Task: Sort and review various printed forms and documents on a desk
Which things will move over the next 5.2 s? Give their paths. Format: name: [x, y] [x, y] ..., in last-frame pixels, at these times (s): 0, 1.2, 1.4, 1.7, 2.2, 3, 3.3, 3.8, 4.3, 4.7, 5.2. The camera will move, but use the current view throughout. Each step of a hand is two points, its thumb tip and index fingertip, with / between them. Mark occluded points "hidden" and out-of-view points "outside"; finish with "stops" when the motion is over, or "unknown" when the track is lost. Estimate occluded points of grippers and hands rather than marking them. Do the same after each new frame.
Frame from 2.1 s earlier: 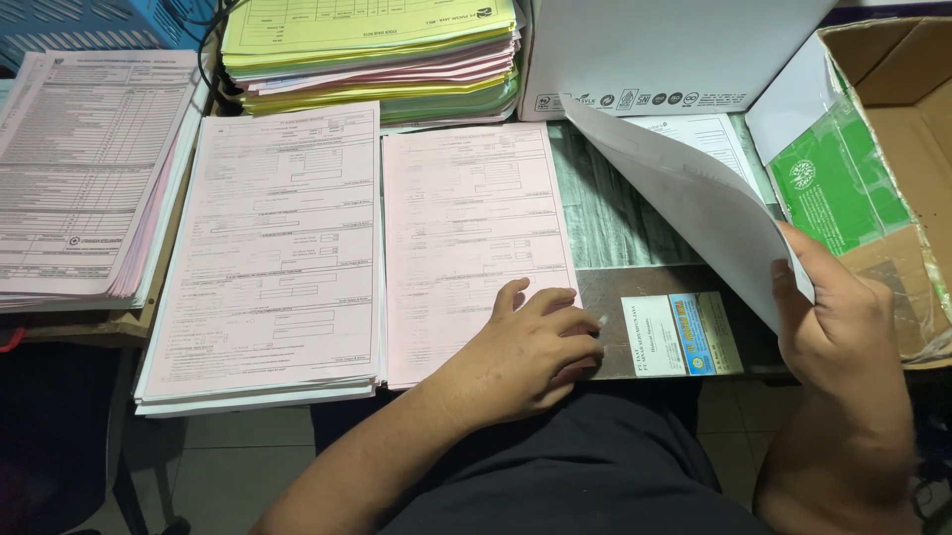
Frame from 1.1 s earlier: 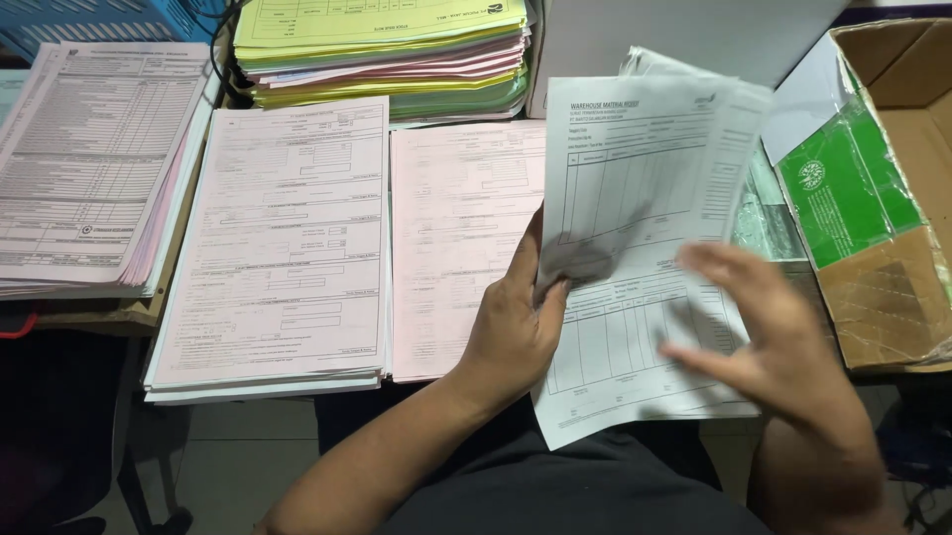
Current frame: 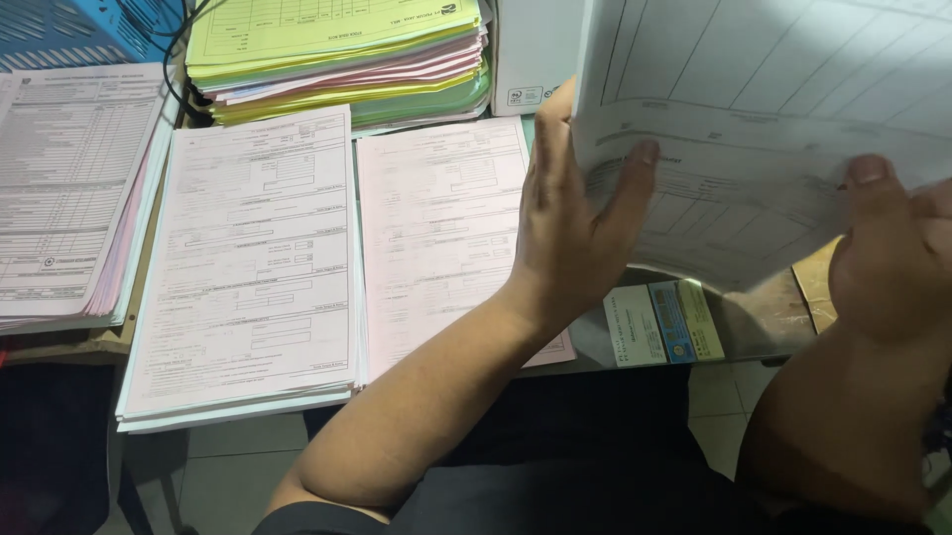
stack of white printed forms: [751, 141] [782, 145] [769, 153] [782, 146] [739, 198] [707, 210] [698, 220] [701, 227] [693, 221] [700, 221] [694, 209]
pink form with black print: [451, 242] [451, 242] [451, 242] [451, 242] [451, 242] [451, 242] [451, 242] [451, 242] [451, 242] [489, 242] [484, 240]
left hand: [647, 151]/[613, 104] [660, 178]/[661, 113] [653, 180]/[641, 122] [653, 190]/[654, 115] [608, 195]/[631, 169] [624, 333]/[600, 260] [552, 356]/[568, 322] [539, 369]/[548, 341] [542, 373]/[549, 344] [548, 368]/[553, 338] [568, 374]/[544, 344]
right hand: [871, 162]/[874, 243] [844, 204]/[943, 136] unknown

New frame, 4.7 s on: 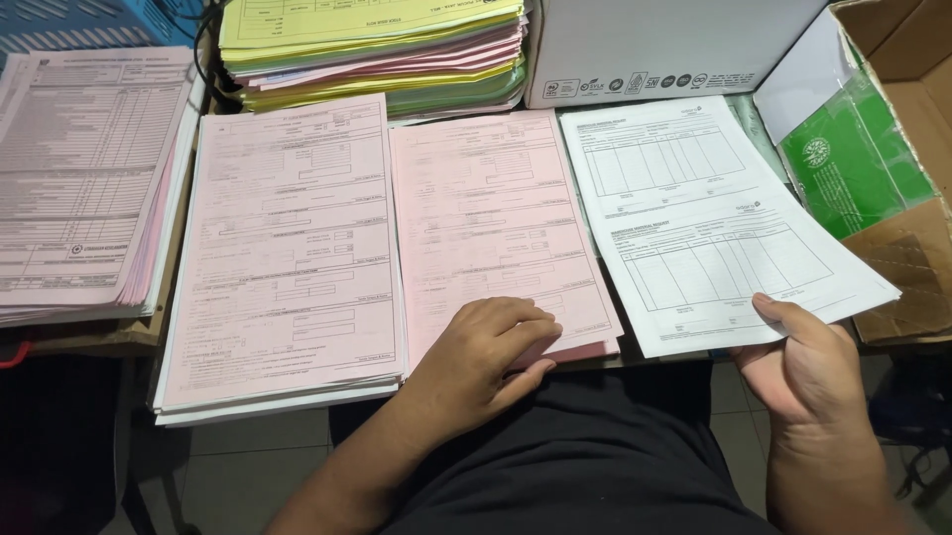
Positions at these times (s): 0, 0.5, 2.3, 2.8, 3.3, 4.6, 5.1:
stack of white printed forms: [702, 218] [696, 206] [760, 272] [743, 155] [779, 191] [782, 194] [753, 285]
pink form with black print: [498, 235] [491, 234] [475, 231] stops
left hand: [551, 363]/[556, 333] [570, 369]/[546, 339] [542, 264]/[453, 162] [573, 215]/[581, 224] [600, 218]/[606, 199] [592, 225]/[604, 188] [542, 257]/[555, 225]
right hand: [753, 301]/[763, 244] [755, 281]/[761, 225] unknown

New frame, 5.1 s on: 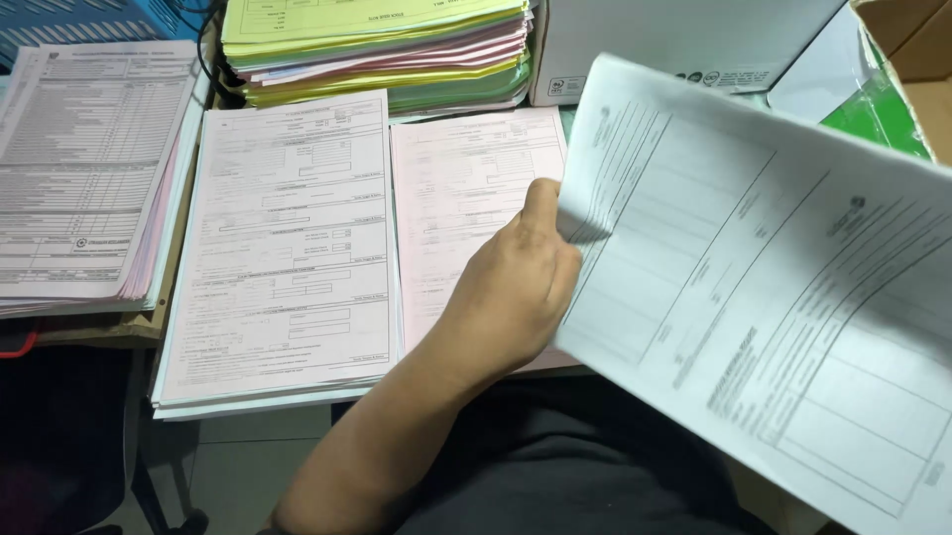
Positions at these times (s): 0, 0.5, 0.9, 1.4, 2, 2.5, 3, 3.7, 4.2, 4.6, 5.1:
stack of white printed forms: [766, 290] [714, 287] [732, 215] [711, 205] [708, 206] [698, 218] [668, 227] stops
pink form with black print: [286, 241] [286, 241] [286, 241] [286, 241] [286, 241] [286, 241] [286, 241] [286, 241] [298, 250] [303, 245] [505, 257]
pink form with black print: [469, 215] [469, 215] [469, 215] [469, 215] [494, 231] stops
left hand: [550, 255]/[565, 223] [492, 275]/[449, 188] [555, 430]/[561, 341] [534, 363]/[532, 317] [535, 366]/[539, 325] [538, 370]/[538, 340] [537, 375]/[537, 342] [399, 419]/[412, 352] [312, 397]/[324, 359] [283, 361]/[293, 346] [560, 357]/[572, 359]

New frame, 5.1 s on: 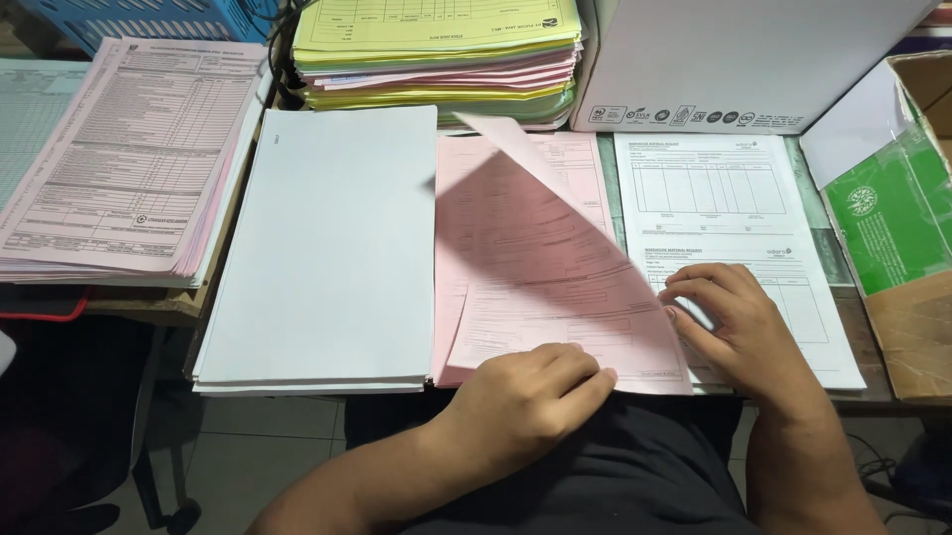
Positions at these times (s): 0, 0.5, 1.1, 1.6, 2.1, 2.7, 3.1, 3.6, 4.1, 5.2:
pink form with black print: [543, 267] [532, 244] [530, 247] [534, 248] [525, 251] [529, 246] [522, 240] stops
left hand: [587, 373]/[599, 375] [553, 366]/[574, 355] [569, 378]/[558, 368] [573, 375]/[562, 371] [567, 374]/[551, 375] [567, 369]/[551, 368] [559, 378]/[559, 351] [548, 387]/[550, 340] [544, 384]/[551, 326] [330, 365]/[328, 328]
right hand: [670, 313]/[662, 298] [664, 316]/[660, 300] [664, 315]/[658, 294] [636, 180]/[626, 162] [606, 170]/[575, 135] [622, 160]/[595, 132] [656, 157]/[634, 131] [669, 288]/[636, 247] [682, 297]/[655, 275] [694, 299]/[668, 275]

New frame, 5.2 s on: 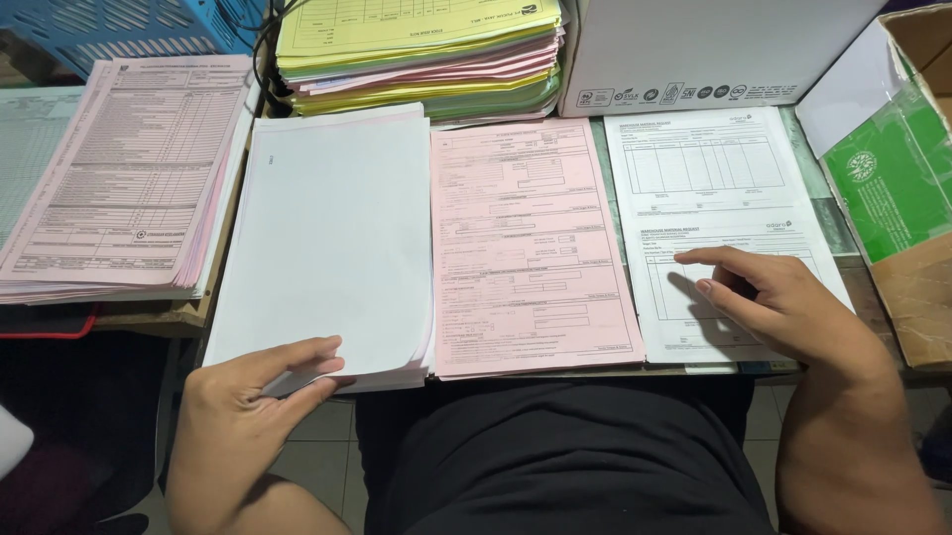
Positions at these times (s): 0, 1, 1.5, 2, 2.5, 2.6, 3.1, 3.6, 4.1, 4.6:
blank white sheet: [327, 242] [645, 246] [724, 225] [721, 236] [721, 236] [717, 234] [724, 231] stops
left hand: [337, 381]/[332, 344] [569, 382]/[579, 369] [569, 389]/[575, 358] [569, 395]/[568, 366] [565, 394]/[568, 360] [565, 394]/[568, 360] [562, 386]/[567, 361] [565, 388]/[568, 362] [606, 361]/[598, 350] [602, 362]/[591, 357]
right hand: [705, 286]/[677, 262] [758, 299]/[750, 289] [896, 318]/[834, 258] [764, 333]/[755, 277] [676, 385]/[650, 349] [688, 378]/[667, 367] [714, 368]/[695, 357] [700, 373]/[683, 350] [637, 328]/[628, 301] [651, 327]/[627, 299]

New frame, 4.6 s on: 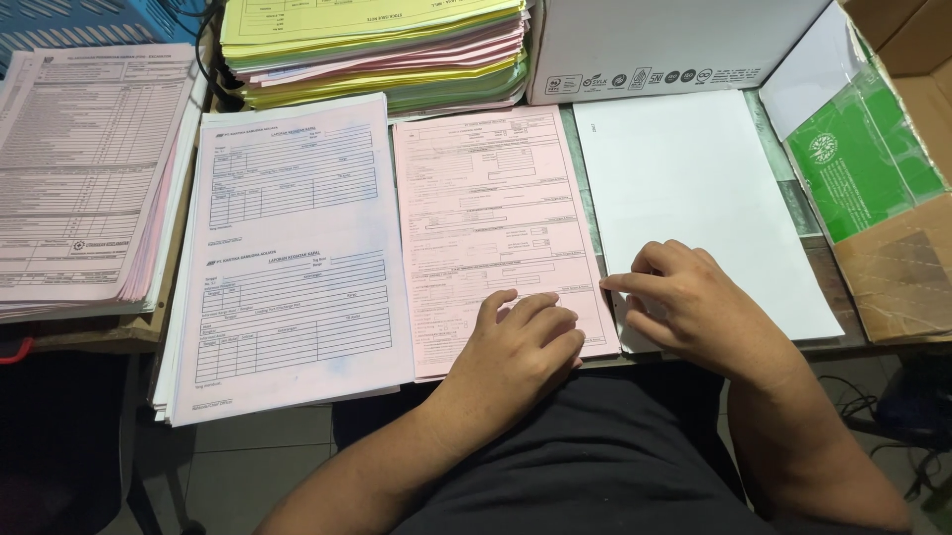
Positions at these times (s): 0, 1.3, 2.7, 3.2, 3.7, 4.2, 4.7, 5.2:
pink form with blue tables: [295, 253] [295, 253] [489, 225] [515, 235] [502, 236] stops
left hand: [581, 348]/[570, 344] [387, 434]/[360, 362] [544, 363]/[556, 337] [519, 348]/[534, 325] [513, 345]/[530, 341] [512, 336]/[529, 330] [559, 417]/[559, 377] [326, 409]/[341, 368]
right hand: [627, 311]/[603, 285] [610, 501]/[576, 503] [596, 365]/[562, 321] [605, 332]/[586, 316] [583, 322]/[576, 319] [582, 317]/[575, 313] [563, 365]/[558, 319] [594, 329]/[581, 316]

